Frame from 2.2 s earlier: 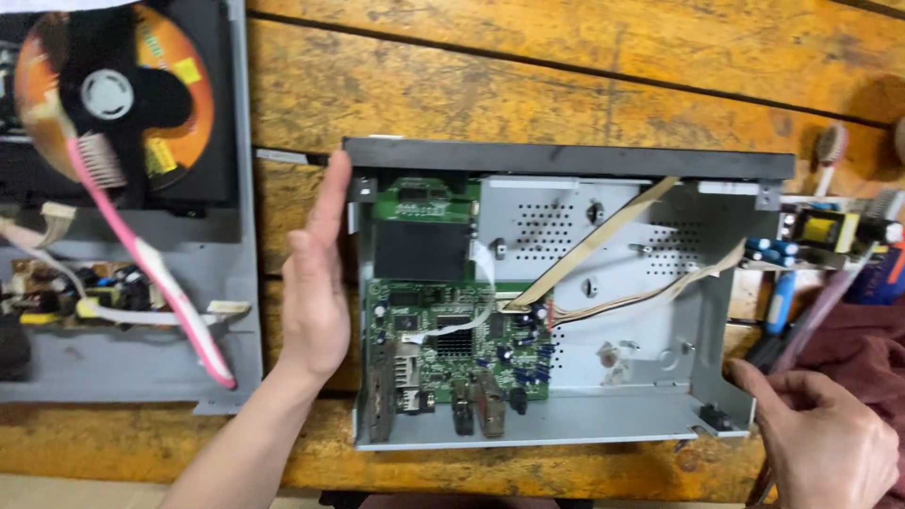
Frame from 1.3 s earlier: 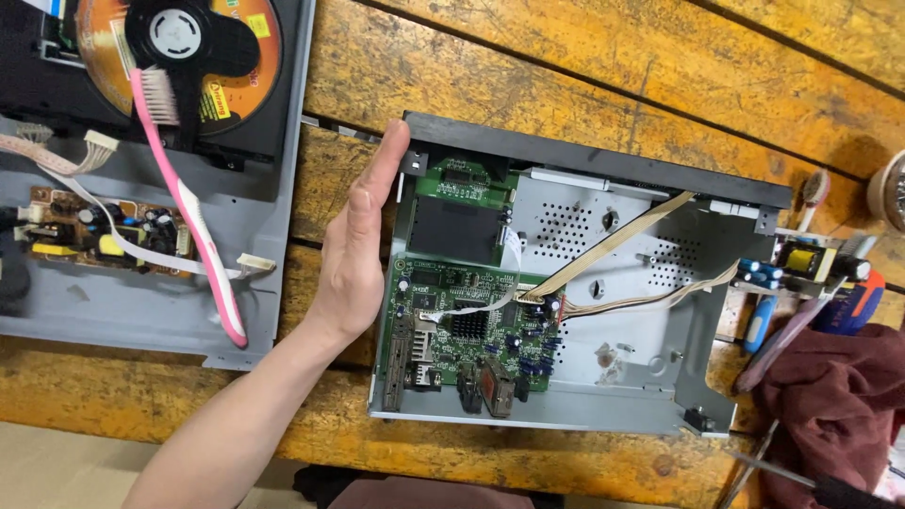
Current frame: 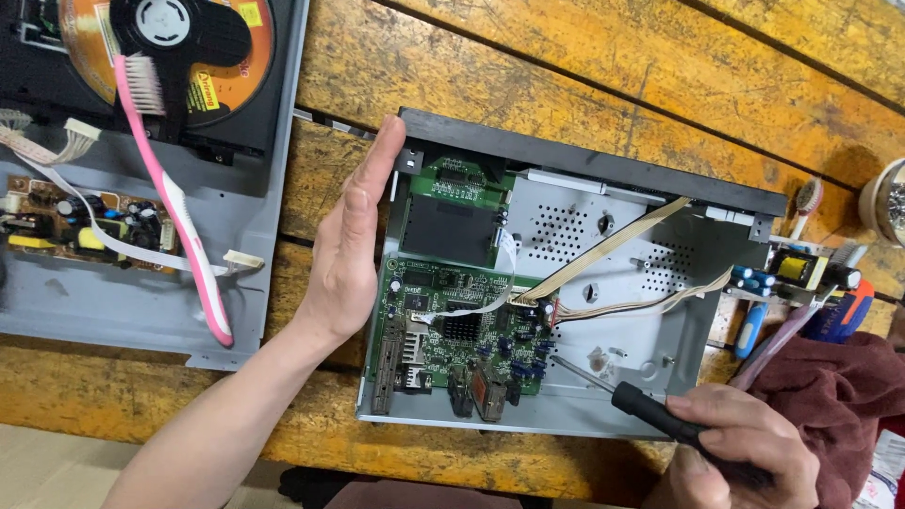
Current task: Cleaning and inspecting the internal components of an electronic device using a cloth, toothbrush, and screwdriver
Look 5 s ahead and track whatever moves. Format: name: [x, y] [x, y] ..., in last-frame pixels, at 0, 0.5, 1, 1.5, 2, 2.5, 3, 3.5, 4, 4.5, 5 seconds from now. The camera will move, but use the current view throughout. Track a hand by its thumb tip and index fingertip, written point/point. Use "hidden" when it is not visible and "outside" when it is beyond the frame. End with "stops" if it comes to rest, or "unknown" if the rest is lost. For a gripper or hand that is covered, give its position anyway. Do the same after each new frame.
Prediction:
black-handled screwdriver: [653, 413] [640, 420] [631, 414] [694, 372] [635, 470] [610, 463] [604, 452] [602, 452] [607, 451] [603, 436] [631, 459]
left hand: [362, 197]/[392, 129] [364, 197]/[394, 129] [363, 198]/[393, 130] [360, 207]/[394, 130] [374, 209]/[406, 132] [381, 206]/[411, 131] [384, 206]/[412, 129] [383, 204]/[410, 132] [379, 202]/[410, 129] [370, 197]/[401, 128] [372, 203]/[404, 130]
right hand: [680, 438]/[710, 440] [657, 450]/[688, 452] [663, 452]/[688, 452] [732, 398]/[767, 362] outside/[637, 499] [593, 504]/[604, 480] [580, 494]/[593, 478] [582, 497]/[595, 481] [606, 492]/[606, 466] [631, 467]/[632, 452] [678, 489]/[683, 461]

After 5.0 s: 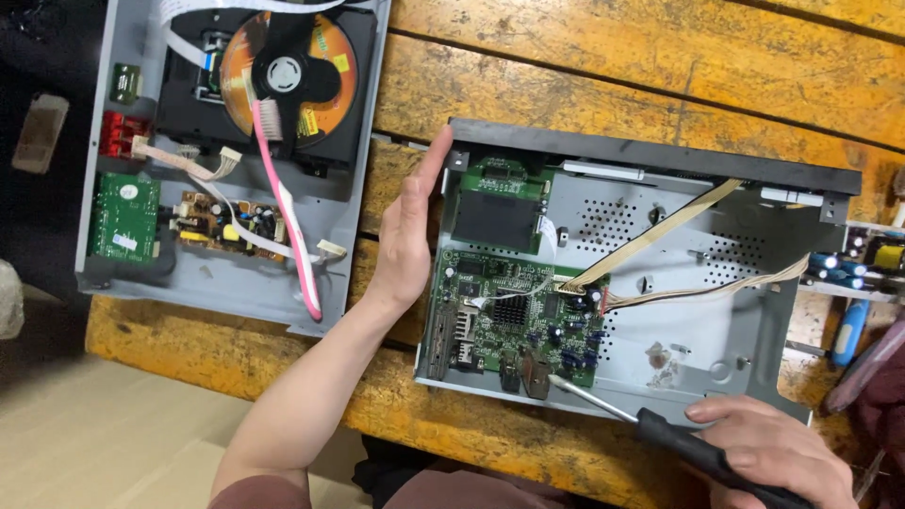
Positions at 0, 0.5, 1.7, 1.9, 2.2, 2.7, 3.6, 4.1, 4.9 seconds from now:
black-handled screwdriver: [673, 438] [655, 435] [699, 389] [694, 380] [696, 362] [678, 350] [686, 393] [661, 370] [662, 353]
left hand: [412, 182]/[443, 132] [405, 184]/[440, 132] [443, 180]/[443, 127] [441, 180]/[436, 124] [445, 176]/[436, 125] [444, 178]/[436, 123] [428, 178]/[444, 134] [413, 180]/[439, 133] [399, 177]/[429, 131]
right hand: [727, 473]/[730, 442] [699, 484]/[704, 450] [736, 413]/[704, 383] [730, 415]/[703, 378] [727, 397]/[709, 362] [708, 388]/[690, 354] [736, 415]/[727, 373] [719, 349]/[705, 351] [725, 343]/[713, 346]

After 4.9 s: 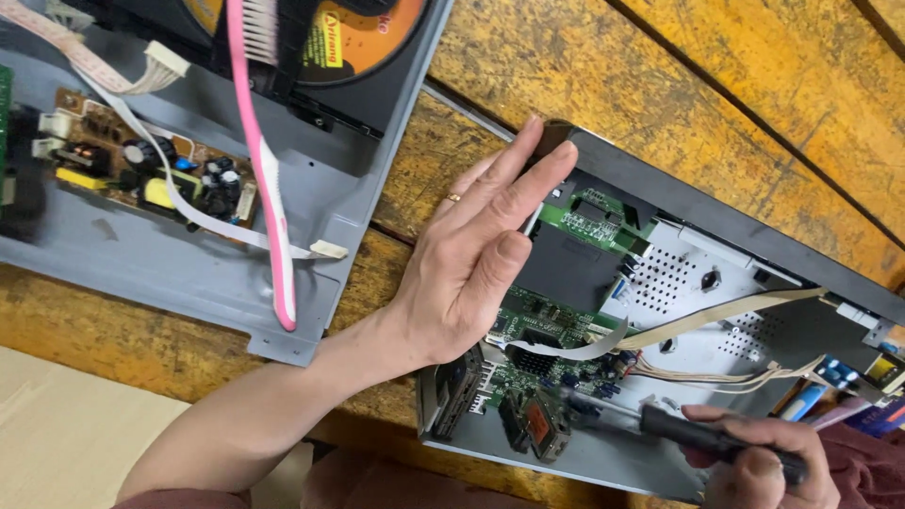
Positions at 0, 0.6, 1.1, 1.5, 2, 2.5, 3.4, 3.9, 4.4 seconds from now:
black-handled screwdriver: [679, 430] [673, 456] [650, 465] [704, 395] [678, 419] [705, 395] [732, 415] [744, 425] [880, 457]
left hand: [518, 246]/[562, 159] [517, 260]/[565, 168] [537, 262]/[578, 164] [542, 264]/[585, 168] [539, 268]/[582, 169] [537, 267]/[578, 166] [557, 260]/[579, 159] [569, 283]/[582, 167] [571, 289]/[584, 169]
right hand: [757, 453]/[734, 440] [763, 470]/[731, 456] [723, 497]/[711, 470] [701, 460]/[739, 424] [705, 480]/[718, 431] [719, 453]/[741, 411] [714, 470]/[742, 434] [733, 476]/[757, 433] [841, 485]/[881, 464]

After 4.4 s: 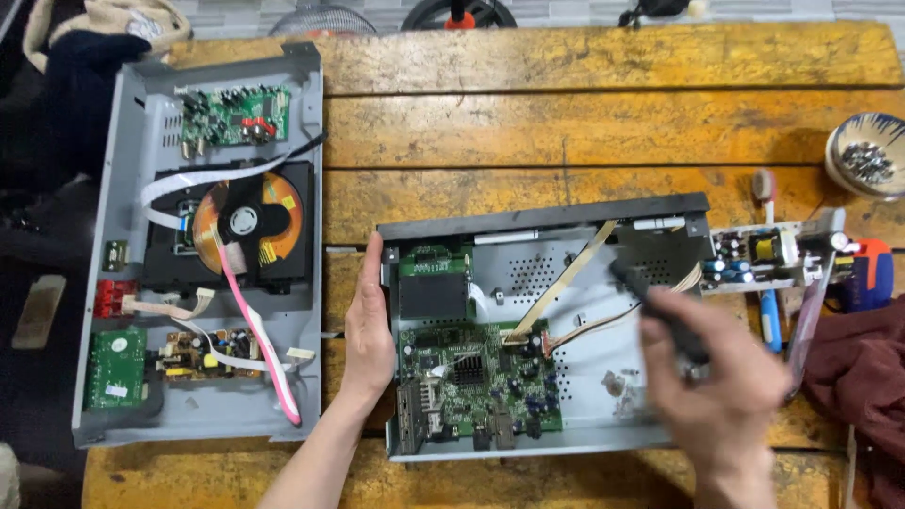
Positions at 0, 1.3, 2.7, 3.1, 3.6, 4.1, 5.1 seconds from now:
black-handled screwdriver: [645, 293] [602, 294] [606, 295] [619, 299] [663, 296] [827, 315] [764, 286]
left hand: [369, 286]/[372, 238] [393, 288]/[377, 241] [391, 289]/[376, 239] [389, 289]/[376, 240] [388, 290]/[374, 240] [386, 290]/[374, 241] [366, 295]/[364, 240]
right hand: [643, 327]/[652, 298] [591, 327]/[580, 311] [597, 323]/[585, 311] [608, 325]/[599, 306] [659, 328]/[655, 302] [866, 321]/[845, 303] [839, 312]/[820, 284]

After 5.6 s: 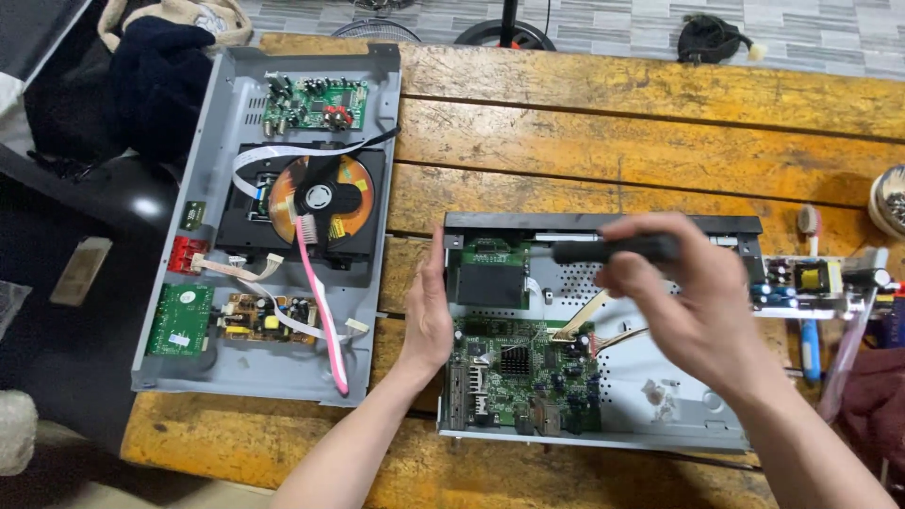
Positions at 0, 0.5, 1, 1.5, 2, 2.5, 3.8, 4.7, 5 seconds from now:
black-handled screwdriver: [587, 252] [522, 228] [543, 234] [538, 252] [563, 303] [518, 382] [595, 339] [545, 341] [537, 307]
left hand: [429, 271]/[436, 227] [430, 272]/[437, 224] [430, 273]/[436, 225] [427, 273]/[435, 227] [425, 273]/[435, 227] [435, 269]/[434, 228] [424, 270]/[437, 228] [414, 269]/[432, 222] [394, 266]/[433, 224]
right hand: [621, 260]/[612, 234] [527, 230]/[528, 213] [550, 239]/[552, 218] [563, 246]/[548, 230] [583, 327]/[584, 298] [525, 420]/[521, 411] [603, 391]/[614, 362] [564, 384]/[561, 351] [571, 347]/[568, 304]

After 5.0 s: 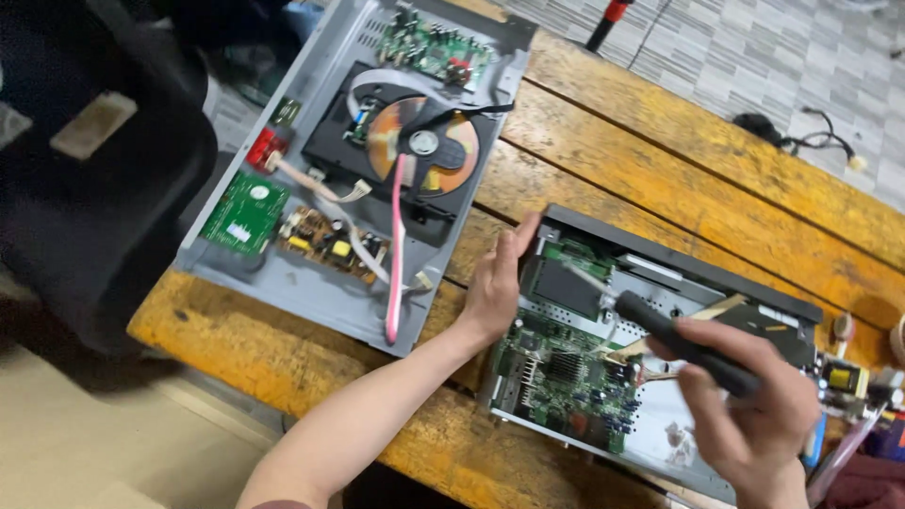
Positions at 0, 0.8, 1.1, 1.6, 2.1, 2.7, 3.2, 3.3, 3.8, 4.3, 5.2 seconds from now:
black-handled screwdriver: [653, 321] [624, 327] [614, 311] [782, 410] [761, 412] [735, 415] [701, 397] [715, 409] [625, 390] [638, 381] [632, 380]
short white ribbon cable: [609, 328] [609, 328] [609, 328] [609, 328] [609, 328] [609, 328] [609, 328] [609, 328] [603, 324] [587, 310] [576, 307]
left hand: [510, 235]/[537, 209] [495, 235]/[537, 212] [504, 233]/[539, 211] [530, 237]/[539, 207] [542, 243]/[542, 214] [546, 244]/[545, 213] [568, 254]/[540, 206] [577, 263]/[536, 202] [589, 358]/[566, 336] [565, 316]/[552, 325] [547, 307]/[538, 317]
right hand: [684, 368]/[688, 328] [650, 361]/[652, 332] [633, 349]/[639, 321] [864, 450]/[851, 431] unknown

